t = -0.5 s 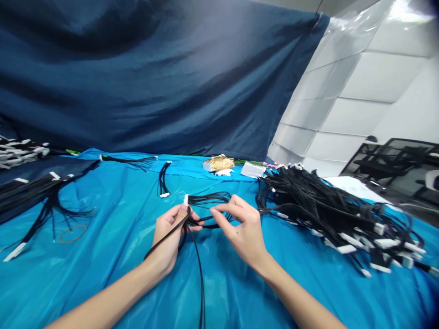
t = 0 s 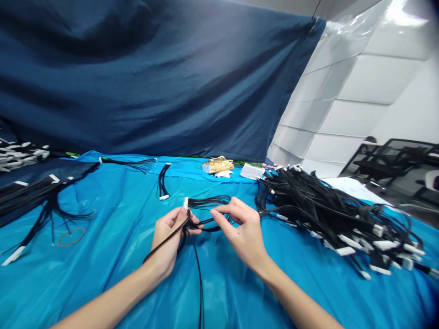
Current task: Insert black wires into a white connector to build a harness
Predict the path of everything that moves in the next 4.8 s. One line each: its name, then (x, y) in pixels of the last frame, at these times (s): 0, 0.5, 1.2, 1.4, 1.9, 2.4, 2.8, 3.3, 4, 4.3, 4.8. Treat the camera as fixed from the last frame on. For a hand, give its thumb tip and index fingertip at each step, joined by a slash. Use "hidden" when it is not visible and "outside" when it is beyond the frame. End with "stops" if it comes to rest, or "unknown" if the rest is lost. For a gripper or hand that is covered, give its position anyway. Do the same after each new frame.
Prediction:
black wire harness with white connector: (191, 221) (191, 221) (197, 228) (198, 229) (198, 229) (189, 219) (189, 221) (186, 225) (187, 227) (188, 229) (193, 220)
left hand: (190, 209)/(196, 219) (188, 209)/(195, 218) (199, 215)/(205, 225) (201, 218)/(207, 229) (201, 219)/(206, 232) (189, 210)/(191, 212) (188, 210)/(189, 211) (187, 215)/(187, 213) (189, 213)/(189, 216) (190, 217)/(190, 217) (191, 209)/(195, 218)
right hand: (214, 211)/(211, 216) (215, 211)/(211, 216) (207, 222)/(201, 221) (207, 223)/(201, 224) (208, 226)/(200, 225) (207, 219)/(205, 199) (214, 213)/(207, 210) (194, 245)/(186, 246) (197, 237)/(188, 235) (196, 243)/(185, 241) (236, 192)/(226, 180)

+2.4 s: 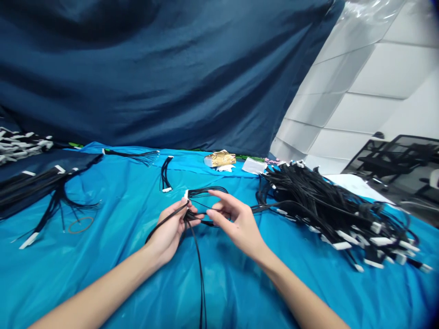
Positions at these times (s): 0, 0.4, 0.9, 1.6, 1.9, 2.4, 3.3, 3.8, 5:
black wire harness with white connector: (192, 212) (191, 213) (188, 217) (189, 219) (191, 221) (196, 213) (200, 216) (199, 217) (191, 213)
left hand: (192, 203)/(193, 205) (191, 203)/(192, 204) (189, 207)/(190, 206) (192, 206)/(192, 208) (193, 209)/(193, 209) (193, 202)/(197, 211) (200, 205)/(204, 214) (201, 206)/(205, 214) (190, 206)/(192, 204)
right hand: (210, 213)/(208, 194) (216, 207)/(210, 203) (197, 236)/(189, 236) (199, 229)/(190, 227) (198, 234)/(188, 232) (238, 187)/(229, 175) (209, 208)/(205, 212) (209, 208)/(205, 213) (198, 231)/(188, 228)

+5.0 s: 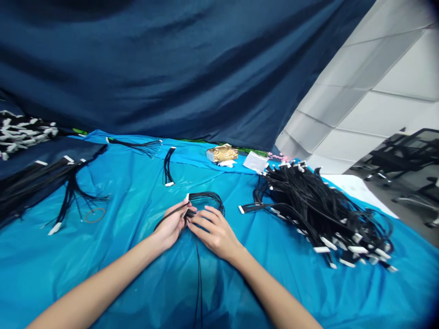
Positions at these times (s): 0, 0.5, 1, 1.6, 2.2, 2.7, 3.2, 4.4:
black wire harness with white connector: (191, 213) (189, 212) (188, 209) (191, 211) (197, 213) (198, 215) (198, 216) (200, 219)
left hand: (190, 205)/(192, 203) (188, 206)/(190, 203) (185, 203)/(187, 202) (190, 204)/(191, 200) (194, 202)/(196, 208) (196, 206)/(201, 213) (198, 206)/(201, 211) (201, 211)/(205, 214)
right hand: (196, 231)/(187, 228) (192, 228)/(188, 224) (194, 225)/(190, 222) (196, 224)/(192, 223) (248, 195)/(246, 181) (208, 216)/(203, 215) stops

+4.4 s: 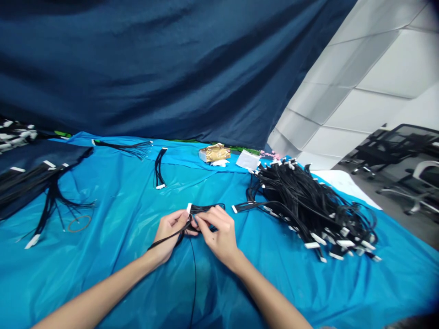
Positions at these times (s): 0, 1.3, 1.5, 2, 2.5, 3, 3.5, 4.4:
black wire harness with white connector: (191, 223) (188, 216) (188, 216) (188, 217) (189, 218) (192, 221) (199, 224) (222, 217)
left hand: (192, 214)/(197, 217) (185, 206)/(190, 212) (186, 206)/(190, 213) (186, 205)/(190, 211) (187, 208)/(191, 212) (191, 213)/(196, 215) (190, 213)/(191, 198) (202, 233)/(189, 255)
right hand: (199, 218)/(193, 221) (203, 214)/(199, 216) (203, 215)/(199, 218) (203, 214)/(200, 221) (202, 214)/(200, 221) (200, 217)/(196, 221) (209, 206)/(205, 205) (256, 189)/(252, 193)

